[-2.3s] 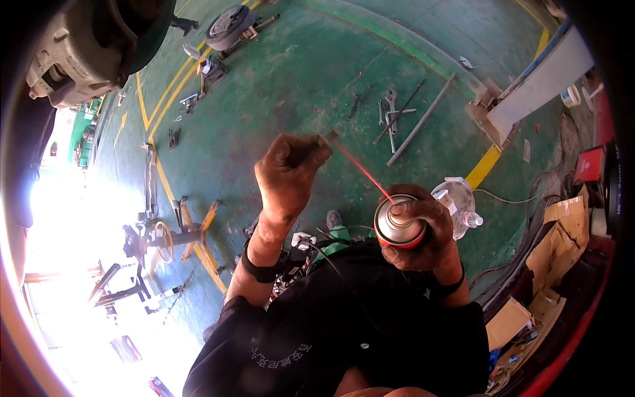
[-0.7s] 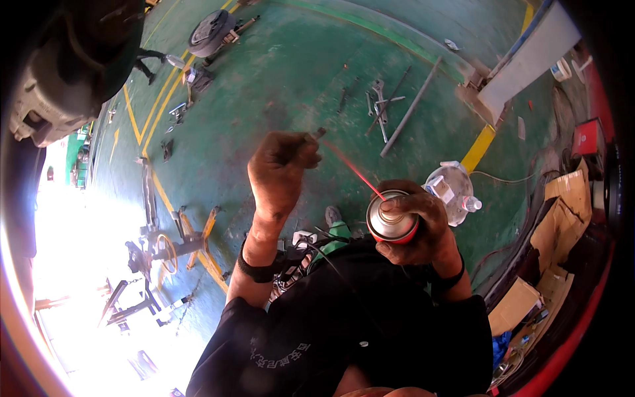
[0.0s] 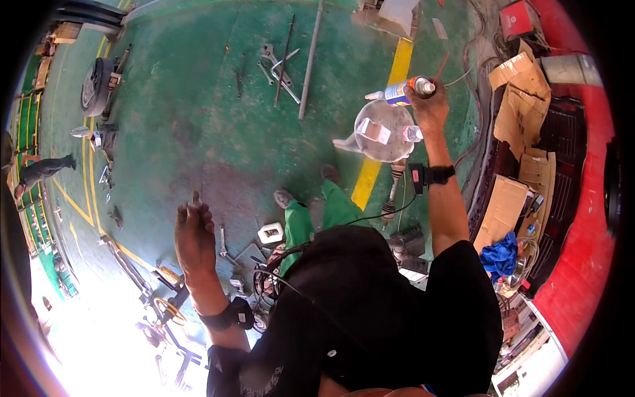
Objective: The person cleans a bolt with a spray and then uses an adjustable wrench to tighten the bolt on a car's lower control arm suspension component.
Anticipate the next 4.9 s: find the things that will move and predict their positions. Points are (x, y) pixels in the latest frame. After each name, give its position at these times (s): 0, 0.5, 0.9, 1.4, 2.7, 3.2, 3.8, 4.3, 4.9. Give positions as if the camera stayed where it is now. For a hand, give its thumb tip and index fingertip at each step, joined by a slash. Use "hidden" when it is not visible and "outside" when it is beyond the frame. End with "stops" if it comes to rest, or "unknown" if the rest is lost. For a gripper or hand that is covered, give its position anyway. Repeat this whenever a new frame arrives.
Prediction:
spray can with red straw: (407, 92) (393, 111) (388, 116) (380, 128) stops
metal bolt: (195, 199) (205, 231) (203, 257) (197, 320) (194, 343) (162, 329) (90, 276) (67, 253) (58, 243)
left hand: (189, 207)/(191, 201) (202, 237)/(200, 232) (200, 263)/(196, 255) (197, 326)/(195, 322) (195, 345)/(195, 343) (161, 330)/(161, 326) (91, 280)/(93, 277) (68, 256)/(68, 252) (58, 246)/(58, 244)
right hand: (408, 88)/(428, 82) (389, 112)/(404, 103) (390, 116)/(408, 111) (340, 99)/(345, 97) (120, 210)/(121, 207) (109, 211)/(111, 207) (76, 211)/(79, 208) (66, 246)/(67, 242) (59, 243)/(57, 240)

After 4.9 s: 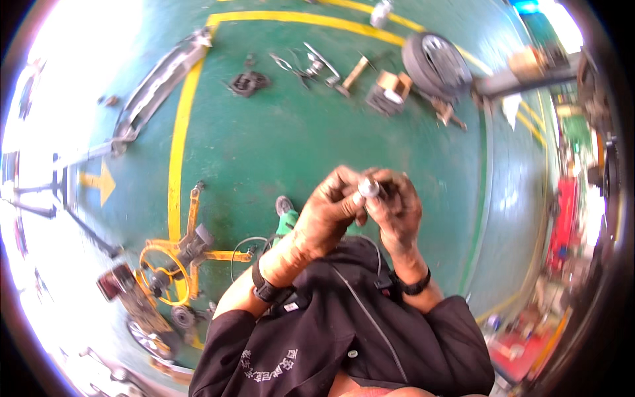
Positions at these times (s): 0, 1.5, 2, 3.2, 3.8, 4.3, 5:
metal bolt: (368, 188) (510, 138) (525, 188) hidden hidden hidden (579, 178)
left hand: (361, 193)/(362, 183) (501, 103)/(495, 103) (582, 131)/(595, 115) (560, 97)/(567, 96) unknown
right hand: (369, 200)/(378, 178) (512, 142)/(511, 139) (527, 193)/(527, 189) unknown

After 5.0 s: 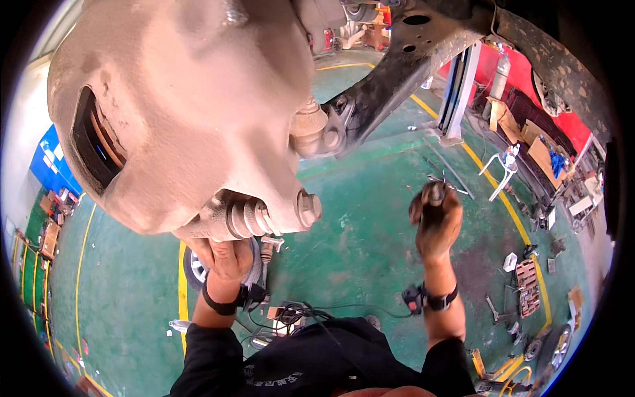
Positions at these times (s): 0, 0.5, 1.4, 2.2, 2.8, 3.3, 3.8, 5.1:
metal bolt: (436, 195) (384, 281) (453, 324) (473, 384) outside outside outside (542, 336)
left hand: (207, 224)/(191, 187) (372, 289)/(378, 273) (452, 331)/(451, 325) (469, 383)/(469, 386) outside outside outside (543, 339)/(539, 338)
right hand: (460, 191)/(433, 202) (395, 281)/(382, 276) (459, 330)/(442, 332) outside outside outside outside unknown

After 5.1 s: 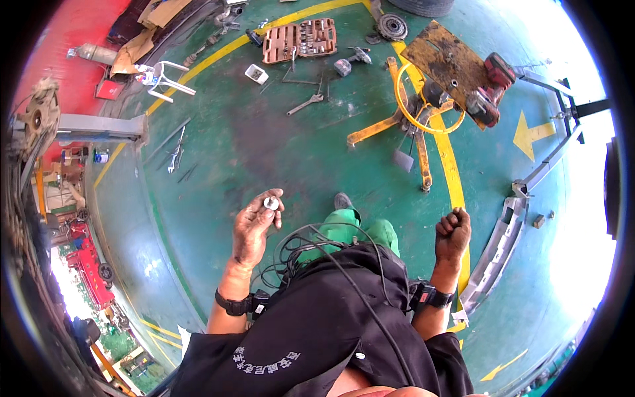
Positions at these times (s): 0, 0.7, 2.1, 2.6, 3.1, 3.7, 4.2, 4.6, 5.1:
metal bolt: (271, 203) (208, 149) (160, 176) (183, 171) (255, 235) (334, 287) (388, 283) (408, 270) (459, 238)
left hand: (272, 210)/(281, 194) (210, 148)/(211, 143) (160, 175)/(162, 173) (180, 171)/(185, 172) (251, 236)/(256, 234) (334, 291)/(331, 284) (389, 284)/(384, 283) (411, 271)/(407, 272) (460, 239)/(458, 241)
right hand: (462, 209)/(459, 213) (390, 74)/(387, 78) (245, 41)/(246, 45) (217, 42)/(220, 42) (191, 102)/(193, 99) (200, 203)/(203, 203) (245, 300)/(247, 297) (296, 342)/(297, 340) (372, 351)/(370, 349)

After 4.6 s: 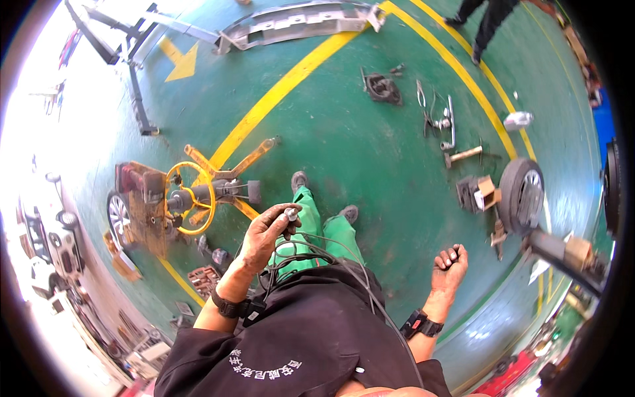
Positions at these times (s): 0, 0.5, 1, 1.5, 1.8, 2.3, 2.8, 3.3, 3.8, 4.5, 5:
metal bolt: (291, 214) (228, 183) (226, 266) (238, 295) (228, 320) (219, 351) (231, 363) (238, 365) (241, 366) (252, 371) (275, 328)
left hand: (287, 215)/(298, 208) (225, 188)/(235, 176) (226, 269)/(227, 256) (240, 301)/(237, 289) (230, 325)/(226, 314) (220, 354)/(218, 347) (230, 366)/(230, 359) (237, 368)/(237, 361) (241, 368)/(239, 362) (251, 373)/(250, 367) (274, 330)/(275, 324)
right hand: (463, 245)/(458, 248) (437, 159)/(435, 165) (378, 136)/(378, 145) (350, 164)/(353, 172) (300, 211)/(303, 218) (198, 269)/(203, 273) (188, 277)/(191, 278) (191, 272)/(195, 274) (191, 276)/(195, 277) (200, 299)/(203, 299) (255, 272)/(251, 273)

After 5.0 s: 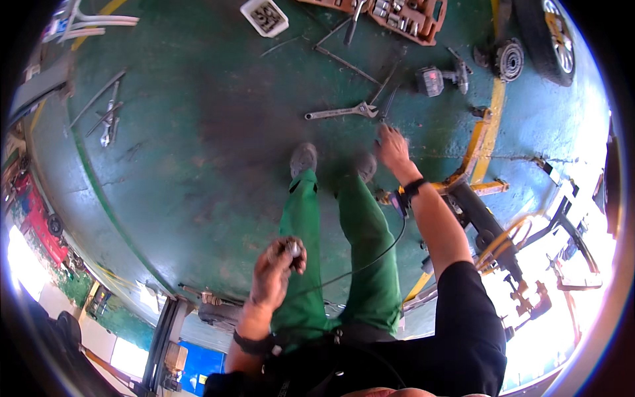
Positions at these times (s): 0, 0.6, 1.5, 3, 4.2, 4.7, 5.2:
metal bolt: (293, 249) (309, 239) outside outside outside outside outside
large adjustable wrench: (341, 112) (342, 136) (338, 379) outside outside stops
left hand: (289, 250)/(298, 245) (309, 242)/(313, 235) outside outside outside outside outside
right hand: (377, 141)/(381, 131) (363, 140)/(363, 136) (327, 388)/(330, 382) outside outside stops

